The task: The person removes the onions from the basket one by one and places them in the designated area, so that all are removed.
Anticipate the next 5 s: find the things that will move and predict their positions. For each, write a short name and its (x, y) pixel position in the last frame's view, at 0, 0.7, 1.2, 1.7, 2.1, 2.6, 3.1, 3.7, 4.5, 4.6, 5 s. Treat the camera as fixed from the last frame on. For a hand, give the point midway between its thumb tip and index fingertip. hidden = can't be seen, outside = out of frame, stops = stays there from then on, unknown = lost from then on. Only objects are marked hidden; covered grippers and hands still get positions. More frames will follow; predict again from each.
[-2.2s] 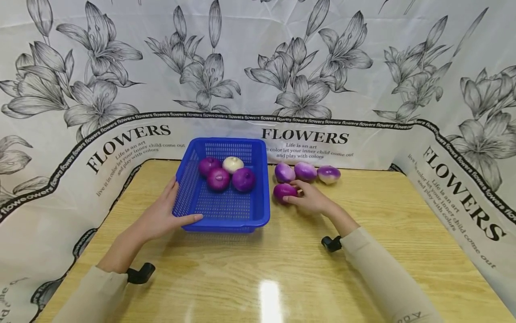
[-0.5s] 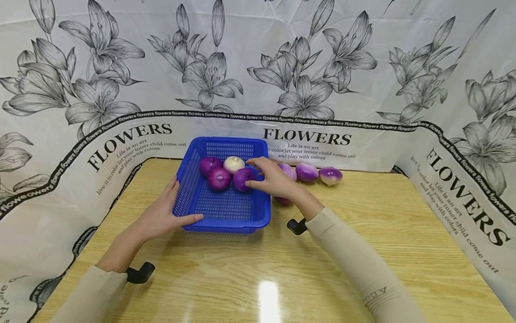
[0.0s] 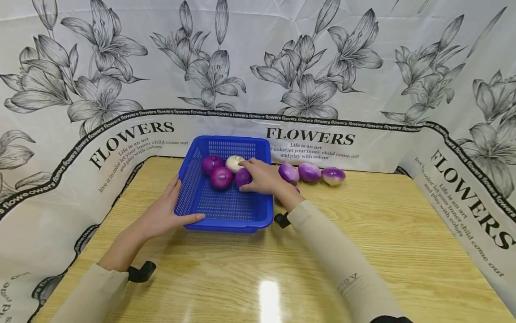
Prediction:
violet onion: (246, 179) (243, 185) (239, 183) (238, 172) (241, 168) (262, 170) (279, 174) (302, 180) (317, 188) (317, 189) (315, 192)
right hand: (247, 176) (249, 185) (245, 183) (244, 171) (248, 169) (267, 171) (284, 175) (307, 180) (322, 187) (322, 189) (319, 191)

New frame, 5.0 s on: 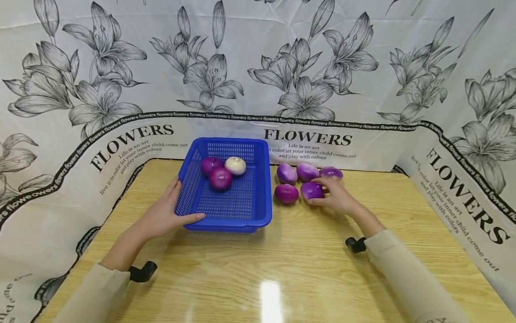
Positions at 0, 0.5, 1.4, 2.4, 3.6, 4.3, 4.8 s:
right hand: (317, 190) (315, 192) (319, 193) (303, 179) (232, 170) (226, 171) (224, 180)

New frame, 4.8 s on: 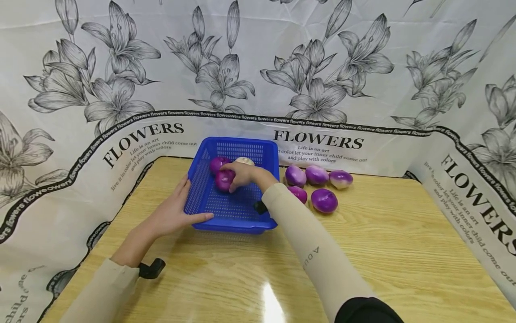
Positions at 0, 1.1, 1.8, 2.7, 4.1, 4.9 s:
magenta onion: (226, 180) (224, 174) (257, 172) (305, 182) (355, 195) (356, 200)
right hand: (233, 180) (230, 175) (260, 172) (308, 181) (357, 192) (359, 196)

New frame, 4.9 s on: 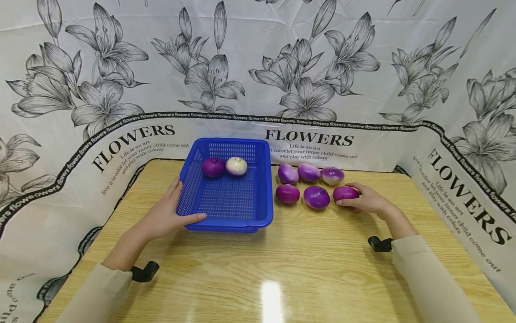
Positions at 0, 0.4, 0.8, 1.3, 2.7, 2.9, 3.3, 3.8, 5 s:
white and purple onion: (236, 166) (236, 166) (236, 166) (236, 166) (236, 166) (236, 166) (236, 166) (233, 188) (254, 181)
right hand: (349, 192) (353, 191) (353, 184) (338, 177) (251, 164) (246, 167) (244, 171) (241, 188) (260, 183)

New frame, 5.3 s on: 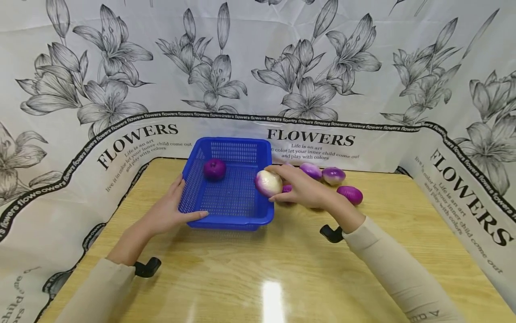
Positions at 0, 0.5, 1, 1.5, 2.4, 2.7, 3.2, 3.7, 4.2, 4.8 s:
white and purple onion: (268, 183) (285, 191) (288, 207) (292, 218) stops
right hand: (275, 184) (290, 193) (295, 208) (297, 217) (299, 213) (296, 201) (269, 194) (243, 190) (224, 172) (226, 164)

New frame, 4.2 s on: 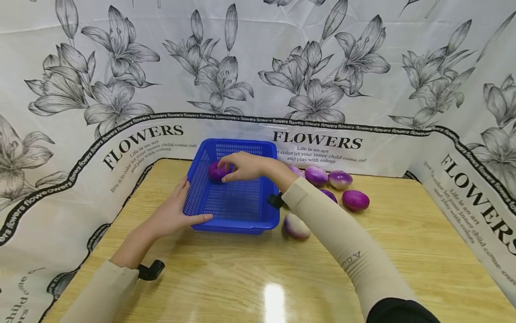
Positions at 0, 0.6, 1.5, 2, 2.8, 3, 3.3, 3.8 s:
deep purple onion: (219, 172) (219, 172) (215, 182) (218, 169) (259, 164) (269, 169) (279, 174) (301, 186)
right hand: (228, 175) (231, 166) (222, 182) (225, 168) (266, 163) (274, 168) (285, 172) (306, 184)

